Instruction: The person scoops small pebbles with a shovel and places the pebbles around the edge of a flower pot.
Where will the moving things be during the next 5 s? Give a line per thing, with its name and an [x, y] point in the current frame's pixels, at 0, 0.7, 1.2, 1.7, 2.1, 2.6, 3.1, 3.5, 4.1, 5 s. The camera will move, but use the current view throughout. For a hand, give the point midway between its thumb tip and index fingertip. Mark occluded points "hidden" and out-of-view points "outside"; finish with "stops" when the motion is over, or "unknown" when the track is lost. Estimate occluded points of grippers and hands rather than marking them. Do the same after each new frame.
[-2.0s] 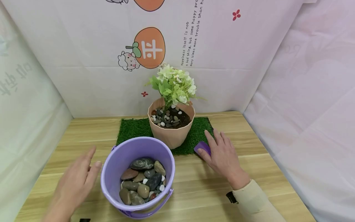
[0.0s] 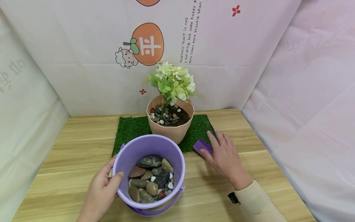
purple plastic bucket: [149, 173] [155, 172] [159, 171] [163, 171] [165, 170] [168, 169] stops
left hand: [126, 162] [131, 162] [134, 162] [138, 161] [140, 160] stops

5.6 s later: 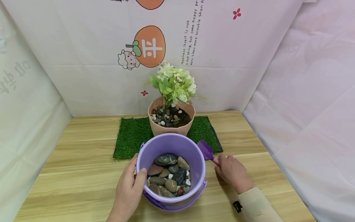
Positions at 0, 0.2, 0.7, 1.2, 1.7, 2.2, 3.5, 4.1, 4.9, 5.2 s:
purple toy shovel with pink handle: [209, 154] [208, 154] [209, 154] [209, 154] [210, 154] [209, 150] [212, 137] [204, 140] [183, 163] [180, 170]
right hand: [222, 166] [223, 166] [224, 165] [225, 164] [225, 163] [225, 163] [229, 151] [224, 153] [205, 165] [203, 169]

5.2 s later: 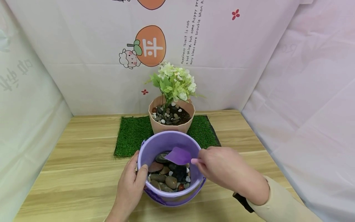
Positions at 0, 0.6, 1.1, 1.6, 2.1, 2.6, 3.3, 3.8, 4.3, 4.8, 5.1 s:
purple toy shovel with pink handle: [184, 158] [183, 163] [180, 166] [180, 165] [177, 164] [174, 164] [173, 165] [169, 168] [171, 167] [169, 166] [168, 163]
right hand: [203, 165] [202, 166] [197, 168] [196, 167] [192, 166] [186, 162] [185, 162] [184, 168] [184, 166] [185, 164] [182, 165]

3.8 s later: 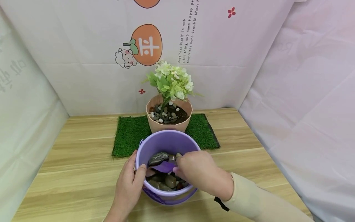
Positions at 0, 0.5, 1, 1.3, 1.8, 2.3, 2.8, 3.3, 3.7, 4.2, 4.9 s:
purple toy shovel with pink handle: [167, 167] [170, 166] [167, 165] [166, 162] [165, 160] [165, 159] [167, 157] [175, 141] [180, 129] [182, 119] [182, 115]
dark gray oval stone with white veins: [159, 158] [159, 159] [160, 158] [159, 155] [159, 151] [158, 150] [159, 147] [165, 131] [172, 119] [176, 111] [177, 107]
right hand: [182, 166] [183, 165] [183, 163] [180, 164] [181, 163] [182, 163] [184, 161] [190, 147] [198, 137] [200, 128] [198, 121]

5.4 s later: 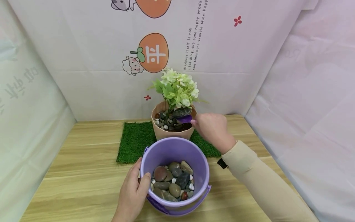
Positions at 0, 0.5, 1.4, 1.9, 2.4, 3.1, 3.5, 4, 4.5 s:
purple toy shovel with pink handle: [186, 119] [185, 118] [183, 117] [187, 118] [188, 118] [191, 119] [191, 122] [184, 146] [181, 159]
right hand: [201, 124] [198, 123] [195, 122] [199, 124] [201, 122] [208, 126] [211, 135] [203, 150] [202, 161]

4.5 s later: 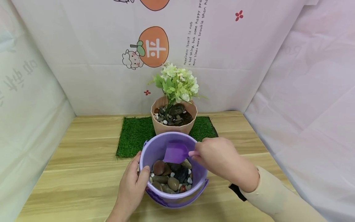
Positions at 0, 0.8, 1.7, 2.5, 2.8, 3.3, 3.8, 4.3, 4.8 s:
purple toy shovel with pink handle: [180, 154] [178, 162] [176, 164] [176, 165] [174, 165] [171, 166] [168, 166] stops
right hand: [201, 156] [196, 160] [194, 161] [194, 164] [192, 165] [188, 166] [186, 166] stops

